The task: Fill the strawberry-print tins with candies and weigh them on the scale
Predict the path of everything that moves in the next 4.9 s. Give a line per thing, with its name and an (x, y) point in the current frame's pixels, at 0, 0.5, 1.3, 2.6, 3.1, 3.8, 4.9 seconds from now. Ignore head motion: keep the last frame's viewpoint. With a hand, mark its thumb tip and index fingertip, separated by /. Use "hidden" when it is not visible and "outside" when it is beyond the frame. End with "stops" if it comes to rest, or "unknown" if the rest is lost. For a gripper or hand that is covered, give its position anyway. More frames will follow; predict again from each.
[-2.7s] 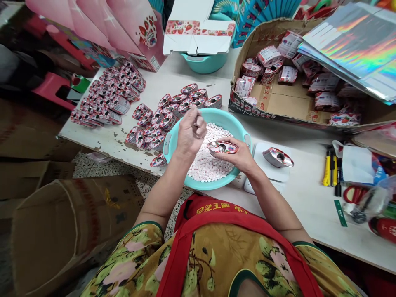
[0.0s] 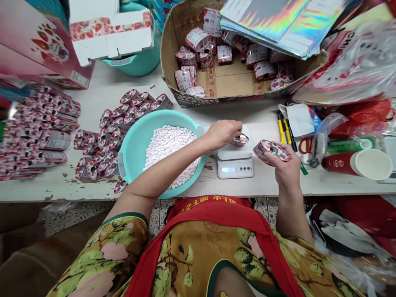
strawberry-print tin: (239, 139) (226, 109) hidden hidden hidden hidden hidden
strawberry-print tin: (272, 152) (260, 145) (238, 142) (238, 142) (238, 142) (238, 142) (244, 142)
left hand: (235, 134)/(235, 136) (211, 114)/(212, 113) unknown
right hand: (263, 153)/(271, 143) (250, 147)/(257, 137) (262, 145)/(267, 138) (264, 147)/(267, 142) (269, 147)/(273, 142) (268, 148)/(271, 143) (235, 149)/(243, 130)

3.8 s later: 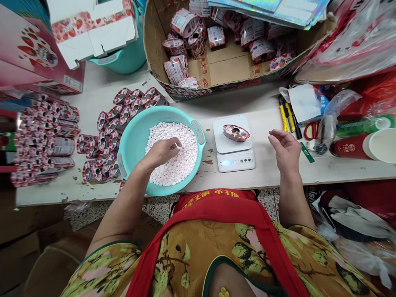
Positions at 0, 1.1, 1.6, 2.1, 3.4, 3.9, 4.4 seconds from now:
strawberry-print tin: (236, 133) (243, 133) (239, 130) (205, 134) hidden (113, 161) hidden
bunch of strawberry-print tins: (99, 157) (99, 157) (99, 157) (99, 157) (99, 168) (94, 163) (69, 161)
left hand: (177, 150)/(179, 149) (237, 137)/(242, 127) (212, 125)/(216, 120) (171, 159)/(175, 159) (113, 185)/(99, 177) (116, 175)/(78, 174) (88, 174)/(57, 177)
right hand: (269, 136)/(273, 131) (233, 141)/(241, 119) (233, 137)/(240, 127) (197, 147)/(204, 130) unknown

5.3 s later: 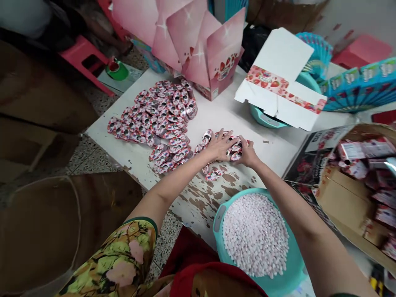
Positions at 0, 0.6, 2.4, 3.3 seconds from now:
bunch of strawberry-print tins: (223, 148) (206, 133) (192, 116) hidden
left hand: (230, 160)/(238, 139) (185, 188)/(154, 182) (200, 142)/(200, 126) (319, 230)/(325, 229)
right hand: (232, 165)/(240, 136) (220, 187)/(224, 157) unknown

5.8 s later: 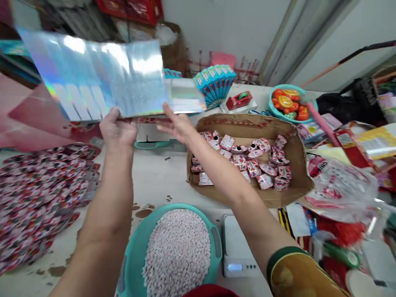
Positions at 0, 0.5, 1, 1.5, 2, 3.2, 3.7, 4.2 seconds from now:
strawberry-print tin: hidden hidden hidden (245, 250) (216, 271) (179, 264) (179, 262) (181, 271)
stack of holographic sheets: (114, 81) (144, 122) stops
left hand: (126, 110)/(123, 113) (161, 137)/(177, 137) (222, 155)/(214, 146) (185, 230)/(183, 217) (192, 266)/(188, 250) (153, 270)/(157, 259) (164, 256)/(164, 255) (170, 263)/(167, 263)
right hand: (160, 102)/(162, 109) (267, 142)/(275, 138) unknown

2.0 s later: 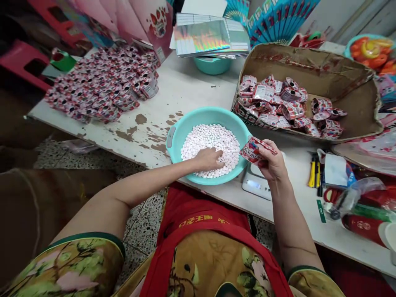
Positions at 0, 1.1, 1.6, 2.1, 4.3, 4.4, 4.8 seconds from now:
strawberry-print tin: (257, 151) (221, 143) (223, 141) (224, 145) (275, 162) stops
strawberry-print tin: hidden hidden hidden hidden (292, 97) (300, 94) (234, 145)
left hand: (224, 164)/(219, 158) (216, 112)/(211, 122) (224, 110)/(218, 120) (231, 111)/(223, 121) (204, 122)/(209, 131) (204, 125)/(207, 132) (201, 110)/(207, 119)
right hand: (258, 148)/(261, 143) (212, 148)/(214, 141) (213, 147)/(216, 138) (213, 149)/(218, 140) (285, 102)/(295, 95) (293, 96)/(303, 86) (226, 149)/(228, 136)

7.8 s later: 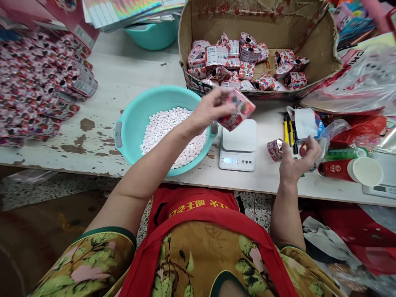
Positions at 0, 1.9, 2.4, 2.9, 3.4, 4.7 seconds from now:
strawberry-print tin: (236, 109) (242, 133) (242, 133) (242, 133) (246, 133) hidden
strawberry-print tin: (276, 150) (276, 150) (278, 150) (280, 151) (281, 151) (241, 130)
left hand: (227, 104)/(225, 99) (187, 124)/(189, 123) (191, 148)/(190, 148) (199, 125)/(197, 125) (247, 135)/(247, 127) (134, 94)/(123, 107)

